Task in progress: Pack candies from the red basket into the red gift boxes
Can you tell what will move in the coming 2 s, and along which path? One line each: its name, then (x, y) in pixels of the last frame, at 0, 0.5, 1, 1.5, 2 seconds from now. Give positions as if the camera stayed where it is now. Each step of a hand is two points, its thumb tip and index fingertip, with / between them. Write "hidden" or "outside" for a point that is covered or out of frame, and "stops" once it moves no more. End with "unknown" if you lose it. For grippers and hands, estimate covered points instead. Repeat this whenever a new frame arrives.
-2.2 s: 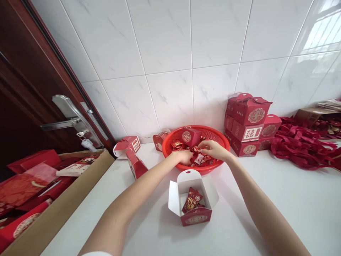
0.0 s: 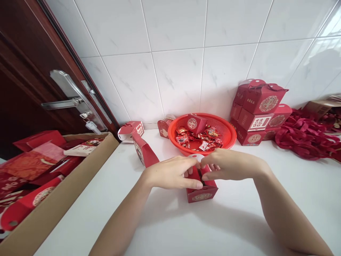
left hand: (201, 185)/(200, 176) (194, 181)/(189, 165) (197, 175)/(198, 163) (202, 192)/(198, 181) (196, 184)/(195, 184)
right hand: (206, 176)/(210, 178) (206, 188)/(211, 177) unknown

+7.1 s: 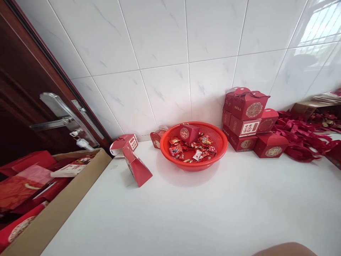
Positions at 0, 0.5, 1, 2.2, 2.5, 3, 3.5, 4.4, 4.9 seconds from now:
red gift box with cord handles: hidden hidden (143, 219) (122, 238) (123, 236) (126, 236) (163, 209) (182, 204) (186, 205)
flat cartons with cartoon wedding couple: hidden hidden (180, 192) (171, 195) (172, 195) (149, 168) (147, 164) stops

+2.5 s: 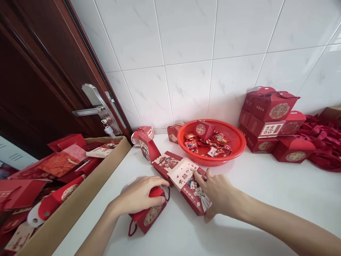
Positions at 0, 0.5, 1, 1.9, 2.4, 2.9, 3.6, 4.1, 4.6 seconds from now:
red gift box with cord handles: (148, 210) (151, 210) (185, 192) (200, 192) (205, 192) (202, 194) (210, 187) stops
flat cartons with cartoon wedding couple: (189, 183) (167, 157) (167, 153) stops
left hand: (161, 198)/(168, 188) (162, 197)/(170, 189) (184, 168)/(188, 159) (184, 188)/(190, 182) (197, 183)/(201, 177) (191, 164)/(196, 164) (202, 182)/(198, 165) (197, 150)/(198, 152) unknown
right hand: (208, 227)/(194, 174) (180, 174)/(179, 161) (189, 164)/(189, 165) (220, 172)/(210, 177) (223, 176)/(206, 188) (214, 212)/(208, 187) (228, 204)/(223, 174) (224, 142)/(227, 147) (217, 161)/(210, 155)

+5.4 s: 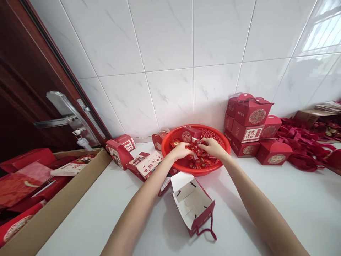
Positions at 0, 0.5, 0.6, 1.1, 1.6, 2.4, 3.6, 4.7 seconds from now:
handful of red wrapped candies: (198, 144) (199, 138) (200, 137) (194, 145) (201, 141) (214, 140) stops
left hand: (193, 155)/(194, 150) (188, 148)/(191, 141) (189, 147)/(190, 141) (193, 150)/(195, 140) (193, 143)/(194, 142) (191, 157)/(194, 155) (205, 168)/(208, 166) (180, 142)/(183, 142)
right hand: (197, 146)/(198, 148) (198, 141)/(197, 142) (199, 140)/(199, 140) (194, 147)/(196, 143) (204, 137)/(206, 136) (209, 132)/(212, 135) (209, 133)/(210, 134) (208, 134)/(210, 134)

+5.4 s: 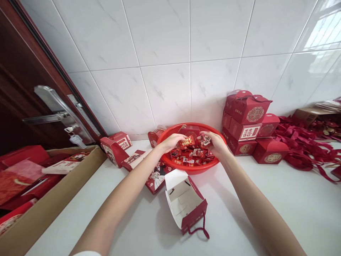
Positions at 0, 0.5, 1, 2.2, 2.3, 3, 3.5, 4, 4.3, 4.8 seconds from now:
red and gold wrapped candy: (188, 142) (189, 145) (192, 142) (197, 137) stops
left hand: (186, 140)/(189, 140) (195, 143)/(190, 143) (192, 137)/(193, 135) (181, 165)/(188, 160) (182, 163)/(188, 158) (183, 153)/(190, 147) (181, 164)/(188, 159) (184, 160)/(188, 157) (188, 155)/(189, 154) (188, 147)/(190, 147)
right hand: (202, 133)/(201, 133) (201, 135)/(200, 135) (196, 138)/(198, 135) stops

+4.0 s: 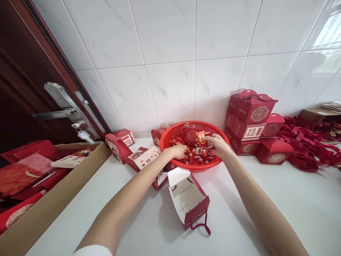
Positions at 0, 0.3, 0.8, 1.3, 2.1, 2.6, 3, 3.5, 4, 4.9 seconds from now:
red gift box with cord handles: (189, 199) (189, 199) (189, 199) (189, 199) (192, 204) (188, 208) (191, 200) (193, 199) (195, 199) (204, 195)
handful of red wrapped candies: (203, 138) (203, 138) (203, 138) (201, 141) (185, 197) (190, 198) (194, 199) (199, 200) stops
left hand: (186, 158)/(190, 155) (190, 153)/(192, 152) (190, 146)/(193, 145) (192, 142)/(193, 143) (176, 184)/(180, 178) (174, 195)/(182, 183) (170, 193)/(181, 186) (180, 150)/(186, 152) (184, 153)/(187, 154) (197, 200)/(194, 178)
right hand: (200, 138)/(206, 136) (199, 138)/(205, 136) (199, 138)/(205, 137) (198, 139)/(204, 138) (186, 182)/(192, 190) (180, 197)/(184, 208) (191, 176)/(192, 180) (200, 171)/(204, 172) (204, 185)/(209, 191) (221, 177)/(211, 176)

